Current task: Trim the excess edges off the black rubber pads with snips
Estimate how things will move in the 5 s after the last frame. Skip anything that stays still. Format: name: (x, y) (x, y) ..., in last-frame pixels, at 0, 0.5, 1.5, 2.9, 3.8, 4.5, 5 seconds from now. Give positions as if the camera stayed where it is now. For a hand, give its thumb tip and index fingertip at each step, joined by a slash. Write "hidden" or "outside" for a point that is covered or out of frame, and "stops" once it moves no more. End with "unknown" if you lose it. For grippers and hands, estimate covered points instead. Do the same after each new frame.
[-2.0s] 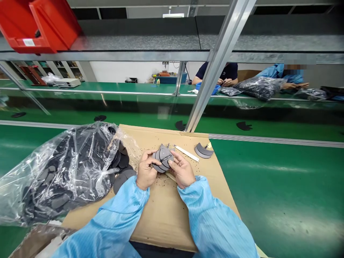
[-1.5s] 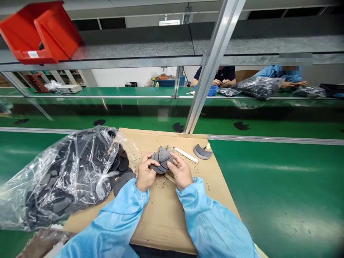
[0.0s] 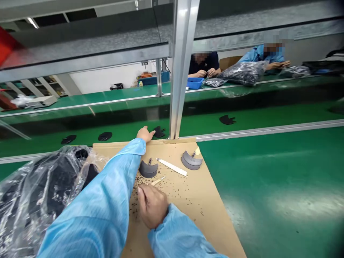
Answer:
curved black rubber pad: (159, 133) (148, 125) (112, 189) (116, 183) (113, 198) (119, 186) hidden
snips with cream handles: (156, 182) (156, 182) (145, 188) (145, 186) (137, 200) (144, 189) (153, 182)
left hand: (155, 132)/(148, 129) (150, 126)/(149, 123) (114, 188)/(117, 177) (114, 181)/(115, 177) (116, 187)/(121, 182) (111, 179)/(112, 178) (108, 172)/(111, 168)
right hand: (140, 189)/(137, 191) (140, 190)/(138, 190) (128, 207)/(132, 186) (132, 199)/(135, 186) (125, 211)/(129, 196) (138, 195)/(143, 183) unknown

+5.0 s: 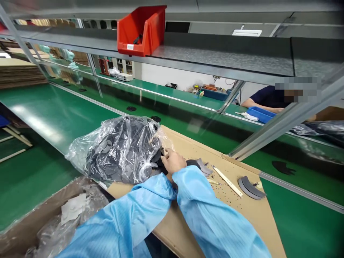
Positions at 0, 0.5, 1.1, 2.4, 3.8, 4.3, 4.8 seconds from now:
curved black rubber pad: hidden hidden (191, 181) (194, 176) (179, 127) stops
curved black rubber pad: (204, 168) (204, 168) (204, 168) (204, 168) (206, 171) (200, 162) (192, 165)
flat rounded black pad: hidden (192, 158) (193, 174) (195, 175) (179, 127) stops
snips with cream handles: (212, 181) (212, 181) (212, 181) (212, 181) (212, 181) (205, 181) (203, 177)

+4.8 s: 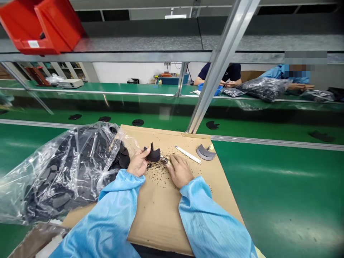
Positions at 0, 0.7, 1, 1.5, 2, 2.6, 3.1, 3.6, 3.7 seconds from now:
curved black rubber pad: (153, 154) (147, 157) (146, 158) (147, 158) (149, 150) (148, 153) (150, 159) (151, 161) (151, 157)
snips with cream handles: (167, 161) (167, 162) (166, 163) (166, 164) (169, 162) (165, 165) (162, 169) (161, 169) (162, 166)
left hand: (151, 149)/(147, 148) (150, 149)/(148, 149) (151, 150)/(149, 149) (152, 151)/(149, 150) (150, 148)/(149, 144) (150, 149)/(150, 147) (154, 153)/(156, 150) (155, 154)/(156, 151) (153, 151)/(153, 149)
right hand: (169, 164)/(169, 155) (162, 165)/(165, 155) (161, 166)/(164, 157) (162, 166)/(162, 159) (165, 162)/(166, 155) (161, 166)/(161, 158) (157, 171)/(157, 162) (158, 171)/(158, 166) (159, 169)/(160, 162)

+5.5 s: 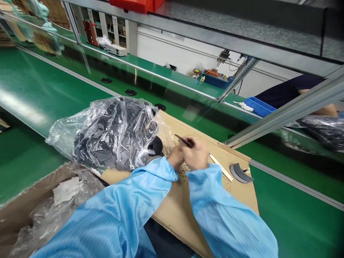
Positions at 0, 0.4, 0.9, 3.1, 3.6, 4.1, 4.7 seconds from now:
curved black rubber pad: hidden (196, 151) (198, 163) (211, 143) (194, 119) stops
curved black rubber pad: (283, 154) (283, 154) (283, 154) (283, 154) hidden hidden (192, 147)
flat rounded black pad: (184, 140) (206, 162) (202, 162) (211, 140) (194, 119) stops
snips with cream handles: hidden (199, 173) (199, 173) (199, 173) (199, 173) (199, 173) (191, 162)
right hand: (181, 141)/(181, 139) (209, 162)/(205, 159) (210, 163)/(202, 166) (215, 140)/(211, 141) (213, 130)/(219, 127) unknown

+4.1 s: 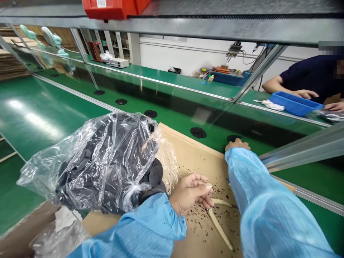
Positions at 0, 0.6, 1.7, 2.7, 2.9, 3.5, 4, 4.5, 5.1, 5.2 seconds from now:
curved black rubber pad: hidden (197, 182) (211, 198) (209, 189) (209, 193) (209, 200) (208, 210) (207, 211) (213, 197) (210, 193)
snips with cream handles: (215, 213) (202, 195) (219, 201) (221, 201) (218, 201) (211, 206) (203, 205) (200, 206) (215, 199) (229, 203)
left hand: (213, 185)/(207, 182) (206, 182)/(200, 173) (212, 197)/(206, 179) (207, 185)/(197, 173) (205, 184)/(196, 178) (208, 184)/(202, 176) (210, 190)/(210, 189) (213, 192)/(208, 189) (208, 192)/(201, 181) (208, 192)/(200, 180)

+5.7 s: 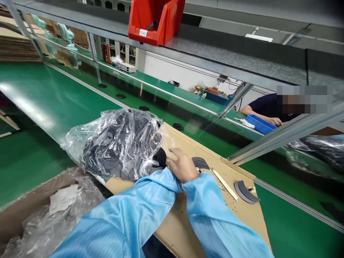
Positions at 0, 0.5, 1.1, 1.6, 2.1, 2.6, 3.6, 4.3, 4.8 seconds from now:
curved black rubber pad: (198, 162) (197, 158) (198, 170) (197, 176) (197, 170) (201, 173) (199, 173) (212, 143) (212, 143)
flat rounded black pad: (161, 156) (173, 158) (206, 173) (201, 173) (200, 171) (202, 172) (201, 171) (212, 143) (212, 143)
right hand: (170, 160)/(168, 150) (173, 159)/(171, 157) (214, 175)/(211, 174) (209, 177)/(204, 185) (208, 179)/(205, 178) (211, 181)/(204, 174) (207, 176)/(207, 171) (207, 164)/(206, 161) (249, 196)/(254, 191)

